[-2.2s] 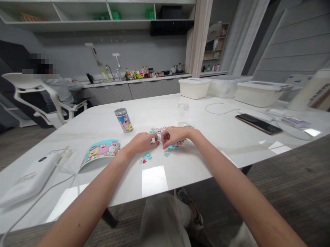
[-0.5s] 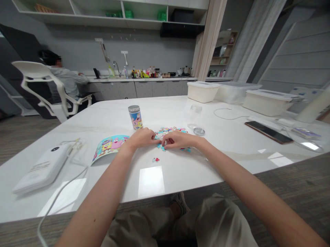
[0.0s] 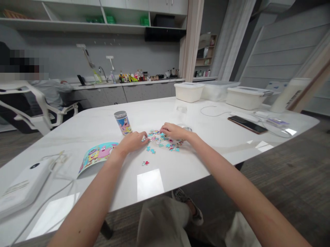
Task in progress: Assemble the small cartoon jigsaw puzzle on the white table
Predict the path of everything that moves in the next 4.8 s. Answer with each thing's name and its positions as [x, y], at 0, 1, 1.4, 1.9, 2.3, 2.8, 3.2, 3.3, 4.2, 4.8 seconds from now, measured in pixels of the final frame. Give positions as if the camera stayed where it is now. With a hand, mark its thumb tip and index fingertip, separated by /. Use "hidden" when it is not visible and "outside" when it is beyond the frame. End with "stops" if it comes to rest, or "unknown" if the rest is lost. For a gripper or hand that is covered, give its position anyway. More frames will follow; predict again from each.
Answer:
left hand: [149, 139]/[146, 137] [142, 138]/[140, 139] [148, 139]/[147, 137] [152, 141]/[151, 140] [152, 139]/[150, 136] [156, 138]/[154, 135] [156, 139]/[154, 133] [157, 139]/[154, 133] [160, 140]/[159, 136] [173, 159]/[172, 155]
right hand: [162, 131]/[160, 135] [165, 135]/[161, 135] [160, 138]/[154, 136] [163, 134]/[156, 133] [164, 134]/[161, 133] [162, 134]/[163, 134] [161, 133]/[157, 132] [161, 134]/[156, 132] [171, 128]/[179, 136] [162, 132]/[170, 139]

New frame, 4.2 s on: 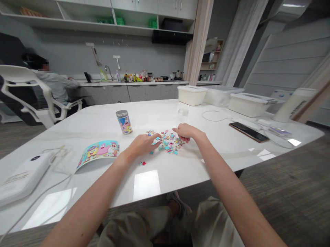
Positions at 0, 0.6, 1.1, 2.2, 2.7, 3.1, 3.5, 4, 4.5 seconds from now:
pile of colorful puzzle pieces: [168, 142] [159, 139] [160, 137] [160, 137] [160, 136] [160, 135] [158, 135] [155, 135] [155, 135]
left hand: [159, 142]/[159, 137] [171, 161]/[171, 157] [169, 161]/[170, 152] [150, 144]/[150, 141] [154, 144]/[154, 140] [155, 142]/[154, 139] [151, 137]/[147, 140] [151, 141]/[151, 140] [153, 144]/[152, 140]
right hand: [172, 130]/[179, 139] [162, 133]/[170, 141] [167, 127]/[176, 138] [166, 145]/[178, 149] [166, 141]/[168, 145] [167, 138]/[166, 142] [170, 136]/[169, 139] [170, 139]/[170, 142] [167, 143]/[168, 143]

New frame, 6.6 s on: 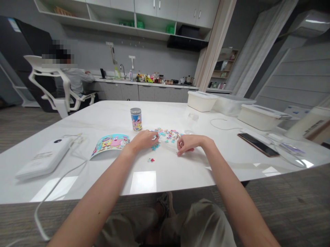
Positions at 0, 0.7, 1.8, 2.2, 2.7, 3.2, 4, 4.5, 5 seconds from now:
pile of colorful puzzle pieces: [167, 135] [169, 135] [175, 134] stops
right hand: [178, 156]/[181, 152] [180, 138]/[175, 139] [187, 137]/[186, 137] [188, 138]/[187, 138] [188, 139]/[186, 139] [188, 136]/[186, 134] [180, 135]/[178, 134] [180, 137]/[179, 137] [184, 133]/[183, 133]

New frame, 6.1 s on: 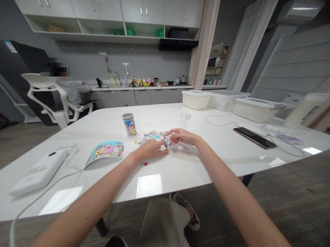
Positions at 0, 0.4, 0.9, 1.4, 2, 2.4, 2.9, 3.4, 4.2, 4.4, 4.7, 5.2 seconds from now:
multicolored puzzle piece: [171, 141] [168, 146] [165, 149] [165, 148] [166, 150] [167, 150] [165, 150] [166, 151] hidden hidden hidden hidden
left hand: [167, 151]/[166, 148] [164, 147]/[163, 148] [161, 147]/[162, 148] [161, 148]/[164, 150] [162, 150]/[164, 150] stops
right hand: [170, 139]/[166, 137] [168, 143]/[168, 140] [168, 154]/[168, 152] [168, 152]/[165, 150] [171, 153]/[166, 147] [169, 154]/[170, 155] [168, 155]/[168, 154] [168, 154]/[168, 154] [168, 154]/[166, 153] [169, 154]/[166, 154] stops

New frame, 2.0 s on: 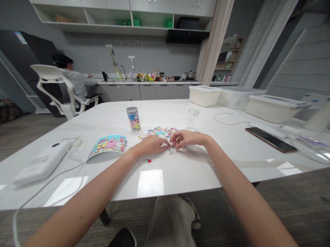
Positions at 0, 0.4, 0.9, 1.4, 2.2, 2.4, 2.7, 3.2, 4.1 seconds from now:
right hand: [176, 151]/[171, 144] [173, 152]/[175, 153] [173, 153]/[172, 151] [172, 152]/[173, 152] [173, 152]/[171, 150] [174, 152]/[171, 152] [174, 152]/[172, 154] [175, 153]/[173, 153] [175, 153]/[175, 150]

